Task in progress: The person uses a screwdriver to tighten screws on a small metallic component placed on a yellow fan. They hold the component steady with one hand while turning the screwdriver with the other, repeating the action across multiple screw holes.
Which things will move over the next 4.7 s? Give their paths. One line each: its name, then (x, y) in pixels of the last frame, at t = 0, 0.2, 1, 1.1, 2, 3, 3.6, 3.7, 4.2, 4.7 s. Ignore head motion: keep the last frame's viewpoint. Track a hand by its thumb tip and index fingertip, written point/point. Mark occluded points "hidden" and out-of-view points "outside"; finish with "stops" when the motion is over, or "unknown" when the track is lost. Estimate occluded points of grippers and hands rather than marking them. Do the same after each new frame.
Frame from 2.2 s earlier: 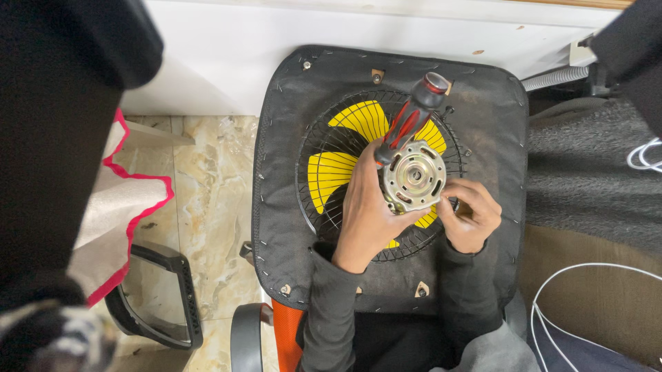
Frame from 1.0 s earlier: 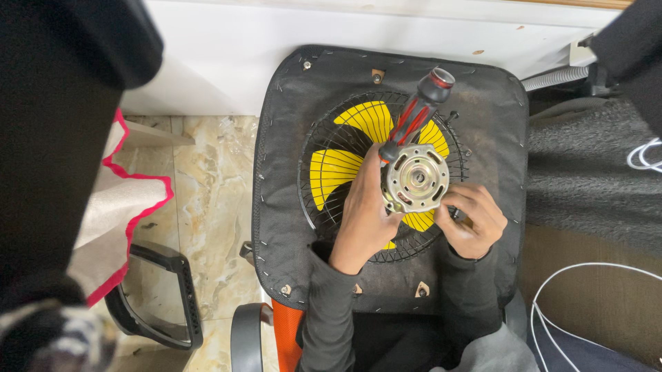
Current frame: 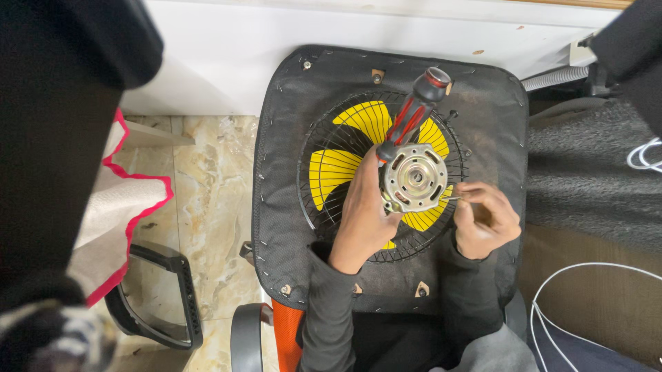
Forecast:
long metal screw: (455, 197) (462, 191) (458, 230) (458, 230) (464, 224) hidden hidden hidden hidden hidden
right hand: (461, 195)/(466, 193) (465, 190)/(471, 184) (461, 218)/(437, 200) (461, 219)/(438, 201) (472, 216)/(465, 199) (439, 197)/(447, 192) (437, 197)/(445, 193) (437, 198)/(448, 195) (437, 201)/(445, 195) (453, 195)/(453, 190)

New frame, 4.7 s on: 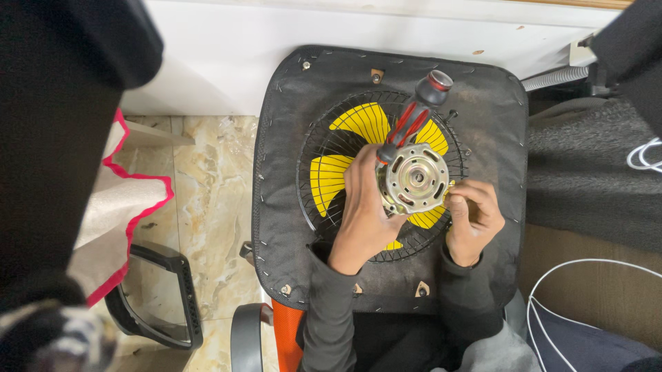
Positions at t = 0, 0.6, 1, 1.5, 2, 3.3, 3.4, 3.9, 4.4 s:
red and black screwdriver: (404, 127) (403, 130) (388, 186) (493, 245) (562, 205) (544, 180) (549, 184) (534, 192) (550, 177)
left hand: (411, 209)/(382, 146) (424, 225)/(373, 151) (375, 196)/(384, 178) (422, 239)/(425, 214) (425, 214)/(414, 171) stops
right hand: (453, 195)/(453, 190) (455, 193)/(455, 188) (454, 217)/(455, 204) (461, 258)/(453, 229) (527, 216)/(539, 182) (468, 188)/(469, 185) (471, 187)/(472, 187) (464, 197)/(459, 192) (475, 189)/(466, 182)

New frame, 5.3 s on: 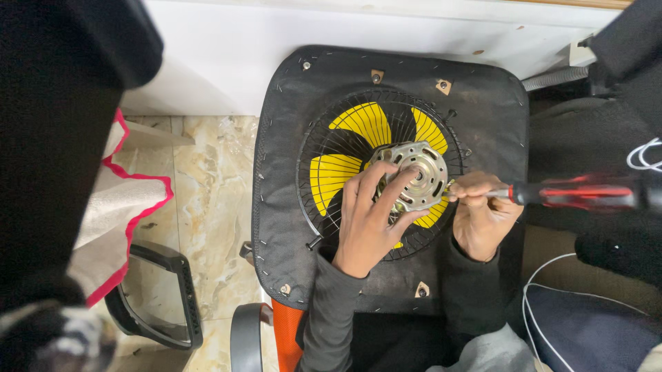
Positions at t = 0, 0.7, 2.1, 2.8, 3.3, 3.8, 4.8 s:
red and black screwdriver: (553, 193) (558, 182) (558, 198) (558, 188) (556, 193) (559, 179) (566, 186)
left hand: (422, 216)/(413, 172) (421, 217)/(413, 173) (422, 217)/(412, 173) (423, 216)/(411, 174) (423, 216)/(413, 174) (424, 217)/(412, 174) (451, 195)/(446, 182)
right hand: (471, 196)/(470, 191) (483, 196)/(463, 183) (480, 202)/(461, 192) (476, 198)/(461, 188) (473, 197)/(464, 190) (473, 190)/(470, 181) (487, 197)/(477, 188)

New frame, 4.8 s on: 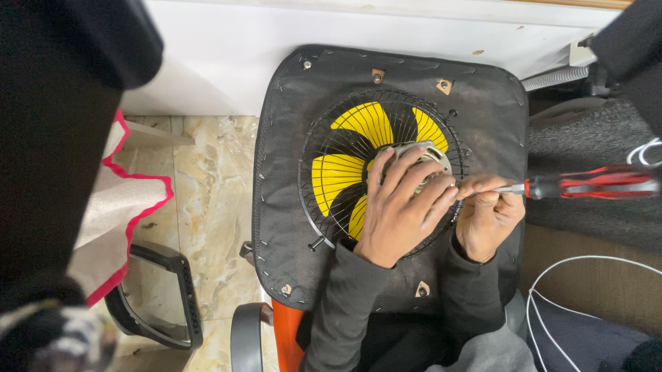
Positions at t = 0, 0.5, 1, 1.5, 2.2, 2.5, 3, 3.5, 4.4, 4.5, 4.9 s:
red and black screwdriver: (569, 186) (567, 192) (565, 189) (556, 204) (563, 202) (564, 191) (558, 197) (562, 203) (567, 190) (565, 192) (576, 185)
left hand: (453, 195)/(448, 181) (455, 205)/(453, 187) (452, 206)/(448, 192) (448, 201)/(451, 190) (452, 199)/(457, 188) (450, 203)/(453, 190) (448, 202)/(452, 190) (454, 202)/(459, 181) (464, 196)/(464, 179) (465, 197)/(464, 181) (463, 197)/(468, 177)
right hand: (489, 196)/(479, 188) (480, 198)/(474, 189) (483, 197)/(475, 188) (463, 198)/(470, 189) (486, 202)/(473, 191) (483, 195)/(473, 189) (479, 197)/(470, 192) (482, 196)/(480, 192) (501, 196)/(487, 182) (492, 193)/(480, 189) (500, 192)/(491, 186)

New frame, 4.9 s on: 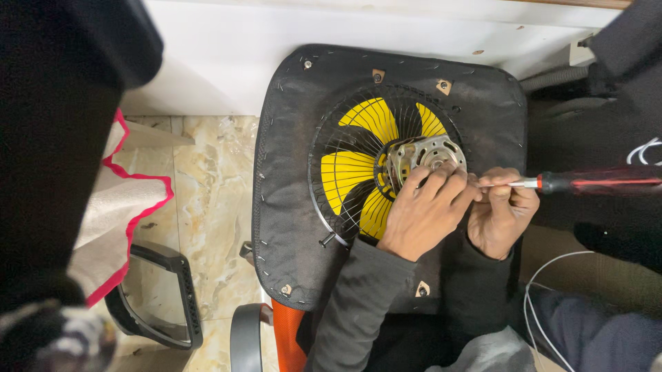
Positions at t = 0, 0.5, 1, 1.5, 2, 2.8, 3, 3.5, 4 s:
red and black screwdriver: (577, 183) (571, 193) (564, 200) (572, 188) (569, 194) (571, 194) (577, 188) (567, 202) (567, 199)

